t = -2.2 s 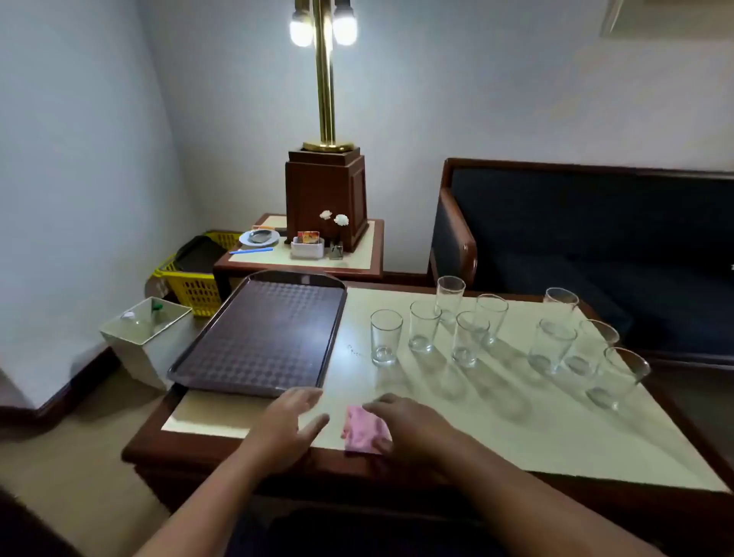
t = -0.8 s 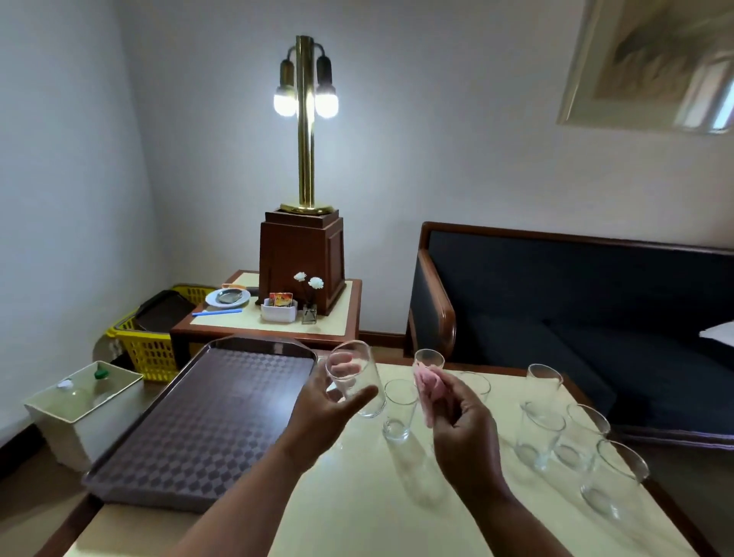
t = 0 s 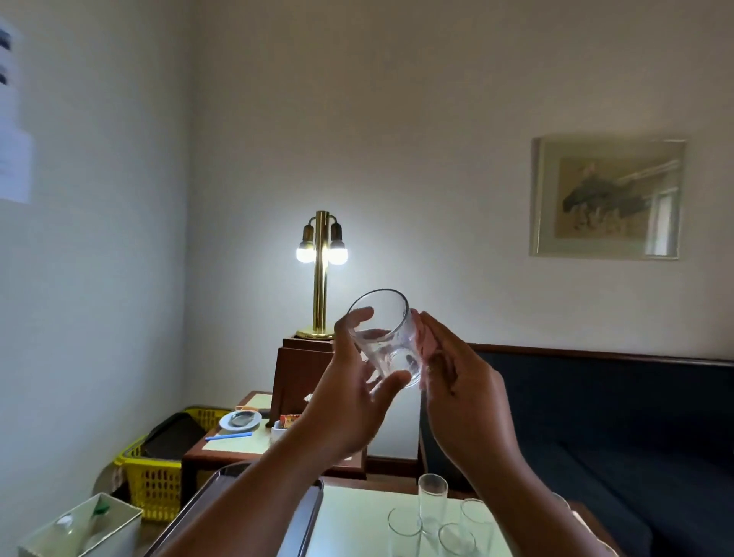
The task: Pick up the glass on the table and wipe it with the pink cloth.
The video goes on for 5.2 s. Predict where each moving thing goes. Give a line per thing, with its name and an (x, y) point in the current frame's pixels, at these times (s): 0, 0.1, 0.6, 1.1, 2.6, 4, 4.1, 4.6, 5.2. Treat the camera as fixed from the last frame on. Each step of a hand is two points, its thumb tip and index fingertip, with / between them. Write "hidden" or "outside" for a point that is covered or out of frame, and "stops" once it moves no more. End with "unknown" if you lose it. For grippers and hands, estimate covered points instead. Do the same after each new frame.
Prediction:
pink cloth: (422, 341) (420, 323) (377, 350) (387, 387) (369, 455) (397, 472) (389, 463) (396, 479) (387, 470)
clear drinking glass: (387, 336) (387, 340) (340, 358) (359, 397) (348, 465) (374, 481) (370, 480) (374, 480) (367, 482)
left hand: (408, 375)/(376, 311) (414, 379)/(380, 315) (371, 400)/(335, 332) (389, 436)/(350, 365) (381, 500)/(338, 445) (402, 522)/(363, 460) (399, 522)/(363, 462) (398, 514)/(357, 452) (388, 525)/(353, 459)
right hand: (426, 351)/(423, 307) (425, 344)/(423, 296) (384, 361)/(378, 320) (400, 385)/(387, 375) (376, 464)/(373, 429) (402, 481)/(398, 448) (398, 481)/(395, 446) (402, 489)/(397, 453) (392, 484)/(388, 451)

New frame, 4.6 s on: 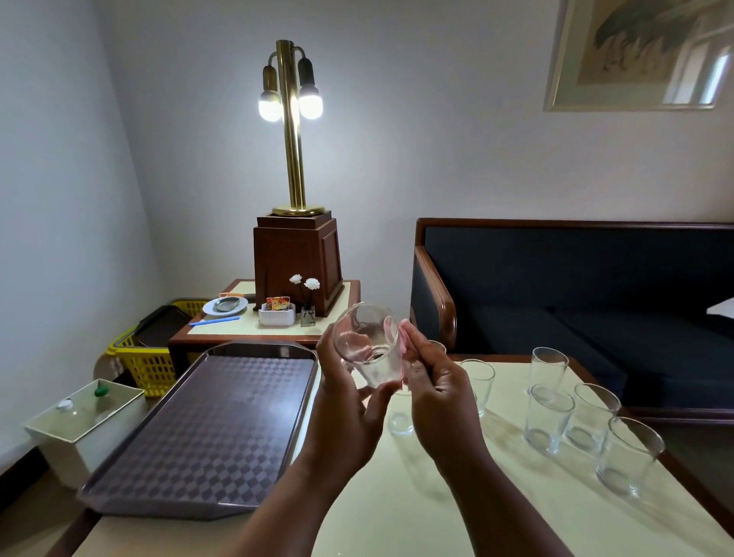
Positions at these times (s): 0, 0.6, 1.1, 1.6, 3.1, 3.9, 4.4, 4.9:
pink cloth: (398, 342) (387, 332) (393, 345) (377, 332) (382, 329) (389, 331) (394, 338) (400, 351)
clear drinking glass: (372, 343) (363, 347) (367, 350) (353, 347) (363, 354) (369, 356) (376, 363) (374, 358)
left hand: (401, 378)/(347, 315) (388, 389)/(344, 324) (401, 389)/(355, 325) (388, 388)/(344, 336) (401, 401)/(354, 334) (404, 394)/(360, 337) (401, 405)/(362, 340) (398, 395)/(355, 330)
right hand: (405, 352)/(398, 314) (394, 347)/(388, 310) (395, 352)/(390, 323) (384, 349)/(382, 311) (390, 346)/(383, 306) (397, 348)/(389, 312) (404, 354)/(398, 318) (405, 359)/(398, 323)

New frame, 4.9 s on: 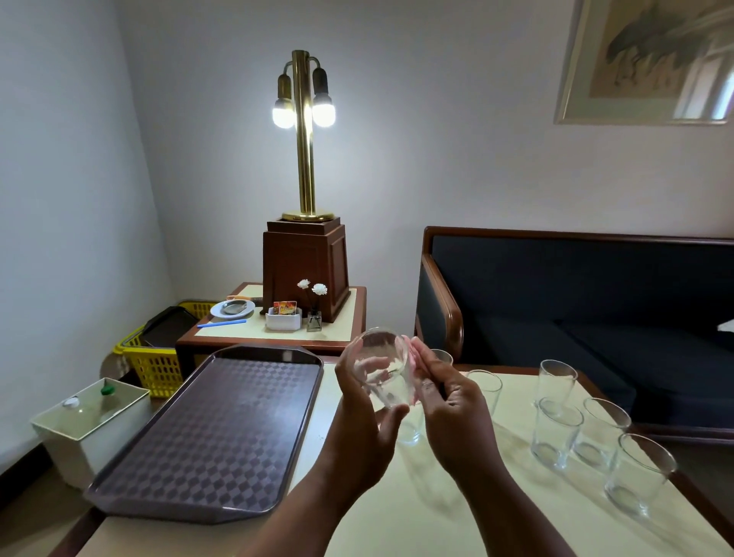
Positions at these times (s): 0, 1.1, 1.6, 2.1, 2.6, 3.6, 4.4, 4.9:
pink cloth: (411, 359) (407, 355) (397, 340) (401, 345) (403, 351) (406, 355) (413, 360) (409, 338)
left hand: (407, 405)/(365, 338) (419, 407)/(365, 336) (411, 406)/(364, 341) (410, 401)/(363, 336) (415, 404)/(364, 334) (403, 389)/(361, 329) (411, 397)/(369, 330) (411, 395)/(365, 331)
right hand: (415, 368)/(409, 332) (415, 368)/(408, 331) (402, 359)/(400, 322) (408, 363)/(406, 326) (410, 367)/(405, 331) (413, 361)/(412, 328) (417, 365)/(410, 331) (422, 348)/(414, 312)

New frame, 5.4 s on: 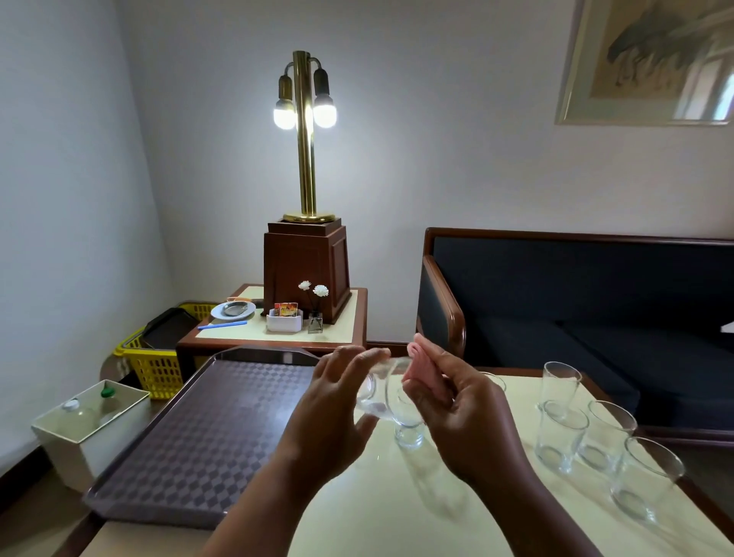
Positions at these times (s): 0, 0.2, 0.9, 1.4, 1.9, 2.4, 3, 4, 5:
pink cloth: (423, 370) (419, 381) (406, 394) (396, 386) (387, 399) (410, 382) (422, 385) (399, 391) (414, 380)
clear drinking glass: (389, 389) (390, 409) (386, 433) (370, 398) (377, 437) (376, 413) (385, 400) (382, 426) (386, 409)
left hand: (383, 415)/(386, 352) (388, 442)/(386, 383) (390, 452)/(389, 412) (380, 421)/(367, 379) (389, 448)/(385, 400) (385, 425)/(372, 387) (385, 407)/(365, 370) (394, 449)/(384, 393) (389, 424)/(375, 382)
right hand: (404, 383)/(417, 327) (403, 393)/(405, 346) (399, 400)/(394, 393) (393, 387)/(409, 332) (387, 395)/(377, 389) (398, 380)/(394, 376) (404, 385)/(399, 383) (393, 395)/(392, 393) (405, 382)/(400, 376)

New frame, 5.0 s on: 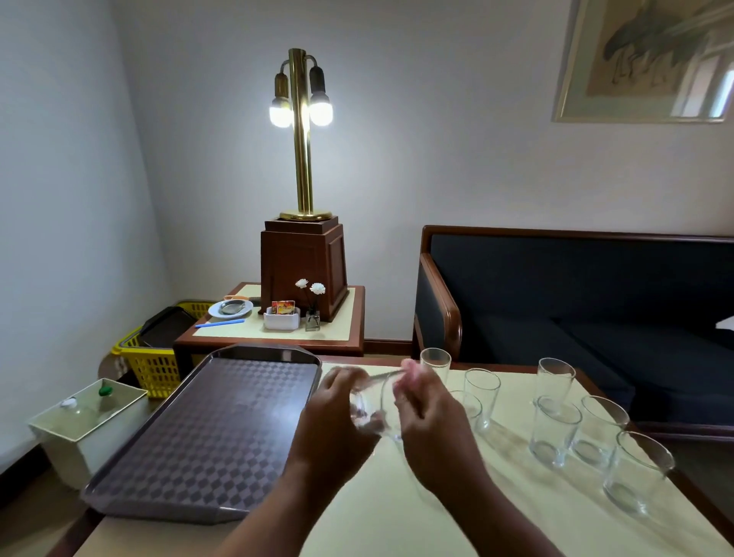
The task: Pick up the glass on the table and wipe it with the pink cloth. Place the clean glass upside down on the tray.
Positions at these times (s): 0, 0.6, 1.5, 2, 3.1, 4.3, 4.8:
pink cloth: (407, 376) (416, 389) (420, 372) (398, 382) (395, 379) (351, 438) (333, 439)
clear drinking glass: (380, 404) (388, 393) (378, 402) (379, 408) (367, 384) (292, 379) (293, 357)
left hand: (383, 419)/(369, 378) (389, 398)/(372, 355) (397, 431)/(381, 382) (408, 428)/(392, 386) (400, 394)/(379, 367) (318, 376)/(289, 364) (309, 357)/(288, 347)
right hand: (398, 378)/(393, 372) (400, 387)/(392, 385) (409, 367)/(428, 346) (393, 385)/(391, 368) (403, 379)/(393, 362) (348, 430)/(359, 436) (327, 451)/(330, 419)

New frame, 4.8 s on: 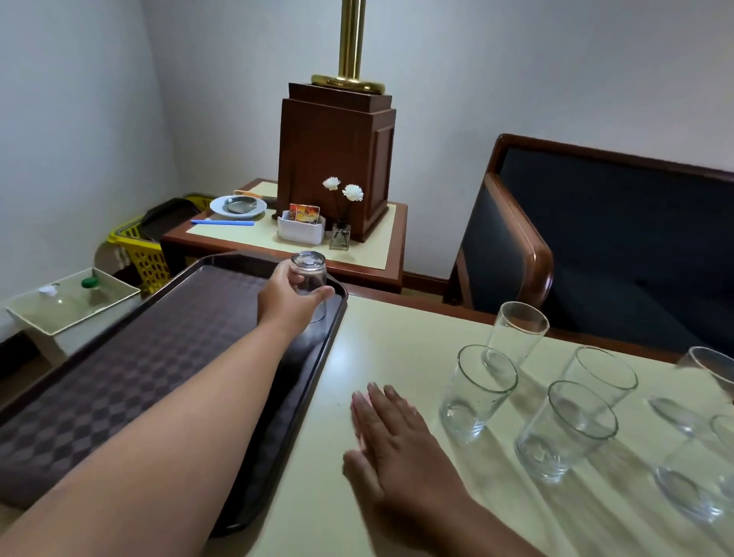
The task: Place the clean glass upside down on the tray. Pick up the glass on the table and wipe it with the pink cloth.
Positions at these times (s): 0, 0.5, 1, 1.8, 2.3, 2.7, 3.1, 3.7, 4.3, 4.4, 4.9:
pink cloth: (357, 420) (358, 423) (482, 539) (648, 441) (582, 373) (695, 423) (671, 331) (644, 348) hidden (700, 367) outside
clear drinking glass: (476, 393) (476, 393) (476, 393) (494, 400) (474, 403) (509, 403) (523, 417) (466, 346) (488, 374) (488, 367) (525, 387)
left hand: (332, 286)/(304, 267) (336, 284)/(268, 245) (424, 390)/(437, 356) (566, 414)/(482, 367) (523, 546)/(467, 336) outside/(517, 348) outside/(523, 321) (624, 512)/(510, 302) outside/(517, 333) (657, 556)/(513, 304) outside/(539, 290)
right hand: (347, 442)/(354, 386) (353, 438)/(354, 388) outside/(470, 515) (647, 452)/(639, 380) (633, 367)/(586, 276) outside/(716, 305) outside/(677, 257) (683, 390)/(672, 262) unknown

